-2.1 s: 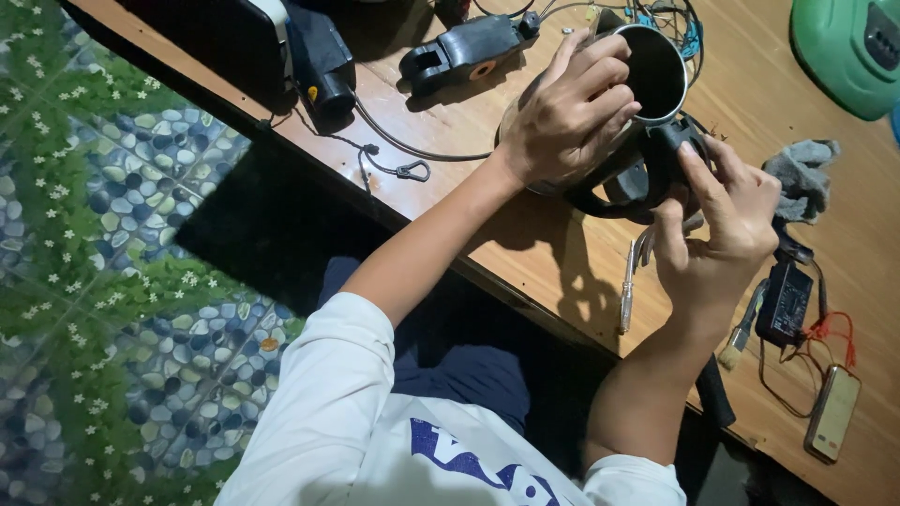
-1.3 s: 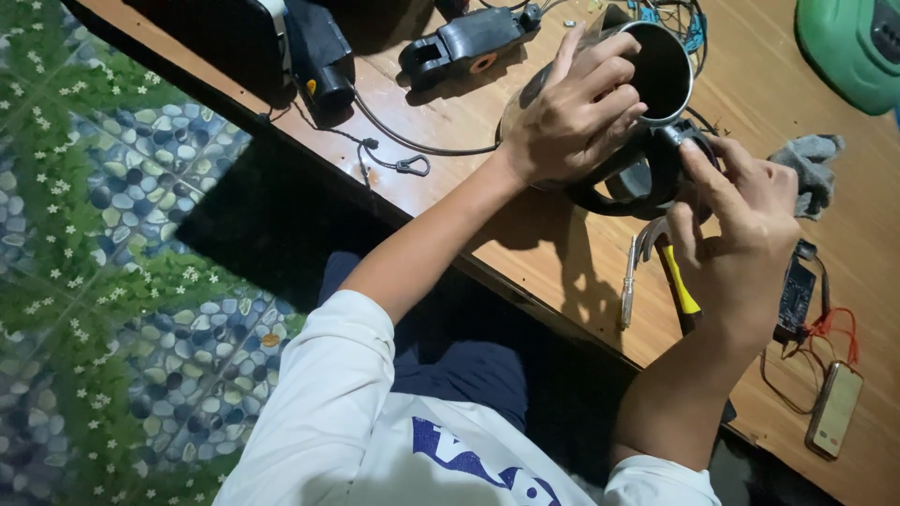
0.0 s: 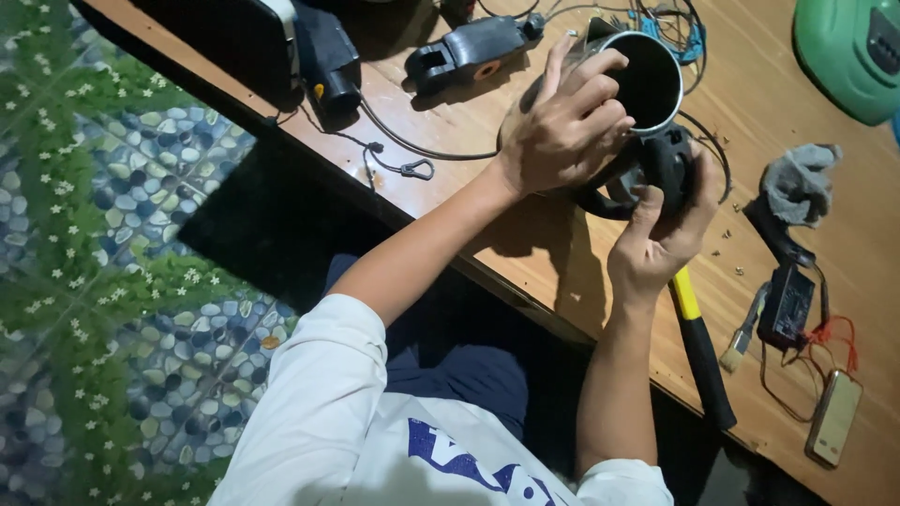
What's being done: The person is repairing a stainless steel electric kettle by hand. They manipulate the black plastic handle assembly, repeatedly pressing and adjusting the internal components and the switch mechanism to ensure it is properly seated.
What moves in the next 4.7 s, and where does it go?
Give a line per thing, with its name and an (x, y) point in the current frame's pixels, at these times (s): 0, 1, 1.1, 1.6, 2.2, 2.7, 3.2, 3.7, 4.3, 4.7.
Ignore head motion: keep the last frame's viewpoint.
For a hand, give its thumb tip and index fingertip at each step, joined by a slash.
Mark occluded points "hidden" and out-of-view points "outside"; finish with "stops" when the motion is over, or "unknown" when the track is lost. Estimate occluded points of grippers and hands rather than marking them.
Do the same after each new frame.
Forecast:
black plastic switch cover with oval hole: (672, 166) (704, 158) (725, 167) (676, 191) (667, 188) (670, 190) (671, 191) (675, 184) (654, 166) (643, 158)
left hand: (631, 121)/(616, 125) (616, 118)/(598, 126) (618, 118)/(598, 126) (618, 115)/(598, 124) (614, 116)/(595, 125) (614, 118)/(594, 125) (610, 118)/(592, 124) stops
right hand: (653, 190)/(698, 153) (687, 175)/(716, 154) (704, 188)/(730, 167) (657, 197)/(673, 161) (656, 198)/(668, 156) (658, 197)/(671, 159) (646, 184)/(668, 162) (634, 189)/(682, 149) (628, 160)/(666, 141) (631, 156)/(658, 132)

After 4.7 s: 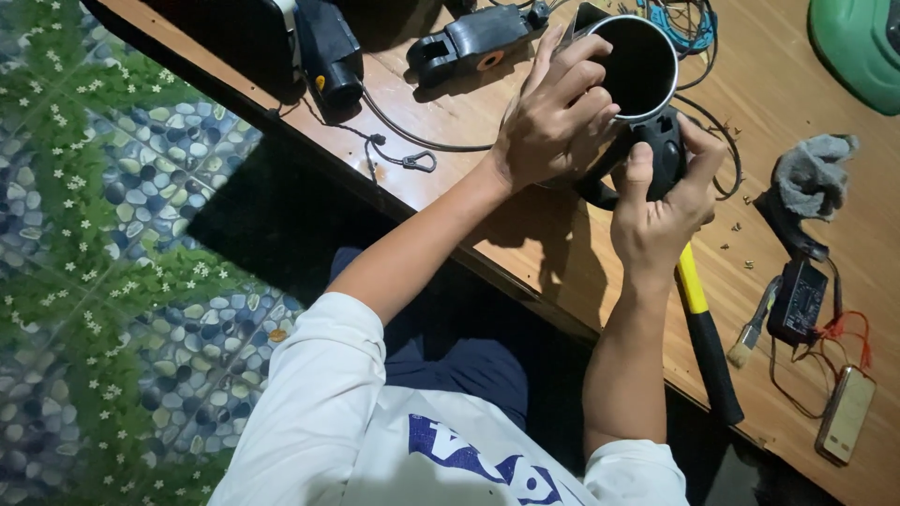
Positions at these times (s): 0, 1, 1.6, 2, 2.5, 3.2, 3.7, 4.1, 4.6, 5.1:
stainless steel electric kettle: (593, 104) (596, 114) stops
black plastic switch cover with oval hole: (658, 152) (663, 163) (669, 160) (659, 167) stops
left hand: (619, 105)/(602, 114) (643, 131)/(618, 131) (650, 116)/(622, 118) (637, 120)/(616, 126) (635, 118)/(614, 125) (646, 128)/(617, 131) (645, 129)/(618, 130) (643, 128)/(619, 130) (633, 124)/(607, 128) (649, 119)/(625, 123)
right hand: (645, 149)/(675, 125) (658, 170)/(674, 129) (664, 164)/(690, 125) (647, 169)/(679, 131) (642, 164)/(672, 135) (667, 180)/(679, 142) (679, 184)/(678, 141) (681, 182)/(678, 144) (642, 170)/(670, 140) (643, 166)/(678, 143)

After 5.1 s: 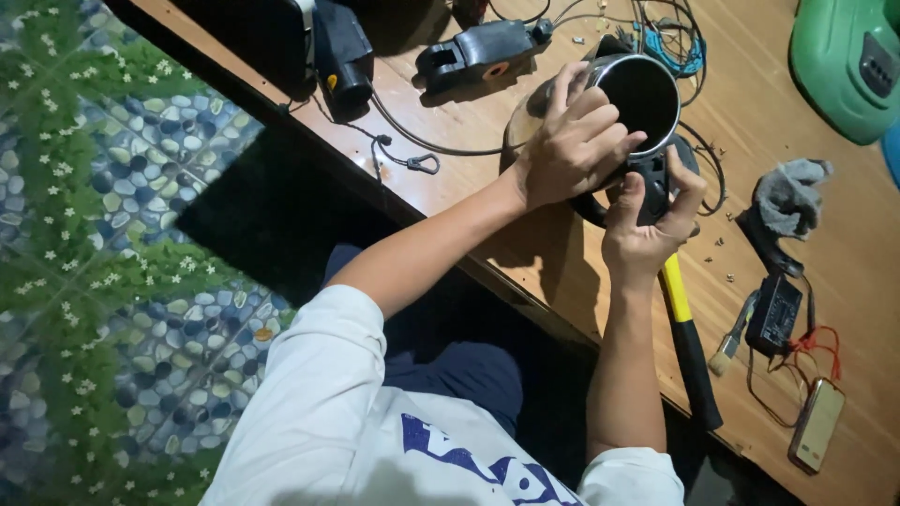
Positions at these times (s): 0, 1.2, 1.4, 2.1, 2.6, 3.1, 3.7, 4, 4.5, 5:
stainless steel electric kettle: (595, 131) (607, 132) (588, 123) (573, 150) (579, 167) (581, 179) (593, 199) (598, 199) (591, 193) (594, 200)
black plastic switch cover with oval hole: (647, 184) (645, 163) (637, 145) (609, 122) (598, 150) (609, 190) (630, 242) (657, 252) (653, 259) (654, 267)
left hand: (640, 135)/(619, 139) (628, 122)/(618, 126) (586, 155)/(599, 142) (600, 152)/(588, 162) (605, 172)/(601, 217) (632, 222)/(618, 276) (630, 311)/(598, 309) (633, 305)/(618, 303) (638, 303)/(622, 290) (648, 317)/(628, 309)
right hand: (635, 177)/(666, 157) (655, 171)/(659, 126) (647, 166)/(657, 120) (621, 151)/(639, 111) (601, 187)/(625, 130) (628, 236)/(637, 190) (616, 250)/(656, 227) (648, 261)/(681, 239) (649, 269)/(680, 243) (648, 278)/(675, 259)

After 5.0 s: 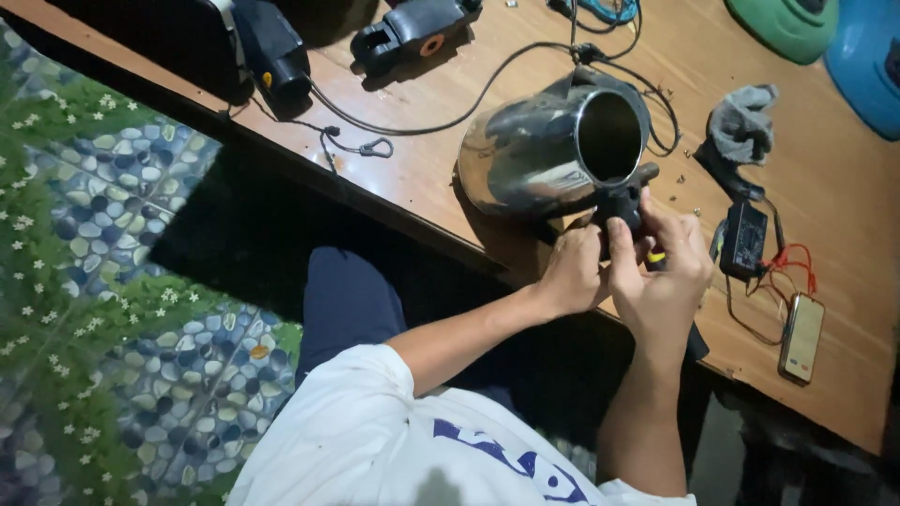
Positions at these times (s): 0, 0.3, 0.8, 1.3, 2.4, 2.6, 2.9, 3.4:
stainless steel electric kettle: (554, 152) (572, 149) (539, 132) (523, 98) (565, 132) (559, 134) (544, 132) (533, 127)
black plastic switch cover with oval hole: (622, 208) (634, 204) (572, 143) (529, 115) (524, 94) (522, 93) (518, 94) (511, 86)
curved black plastic handle cover: (724, 171) (724, 171) (724, 171) (724, 171) (760, 123) (772, 98) (624, 135) (598, 151)
left hand: (624, 260)/(604, 255) (627, 257)/(607, 259) (609, 204)/(577, 221) (552, 110)/(592, 137) (506, 47)/(591, 68) (507, 46)/(594, 58) (499, 51)/(586, 58) (484, 45)/(571, 55)
right hand: (617, 219)/(640, 196) (617, 202)/(640, 188) (562, 154)/(594, 116) (686, 171)/(715, 151) (765, 136)/(767, 127) (776, 107)/(775, 87) (601, 157)/(621, 113) (582, 165)/(599, 127)

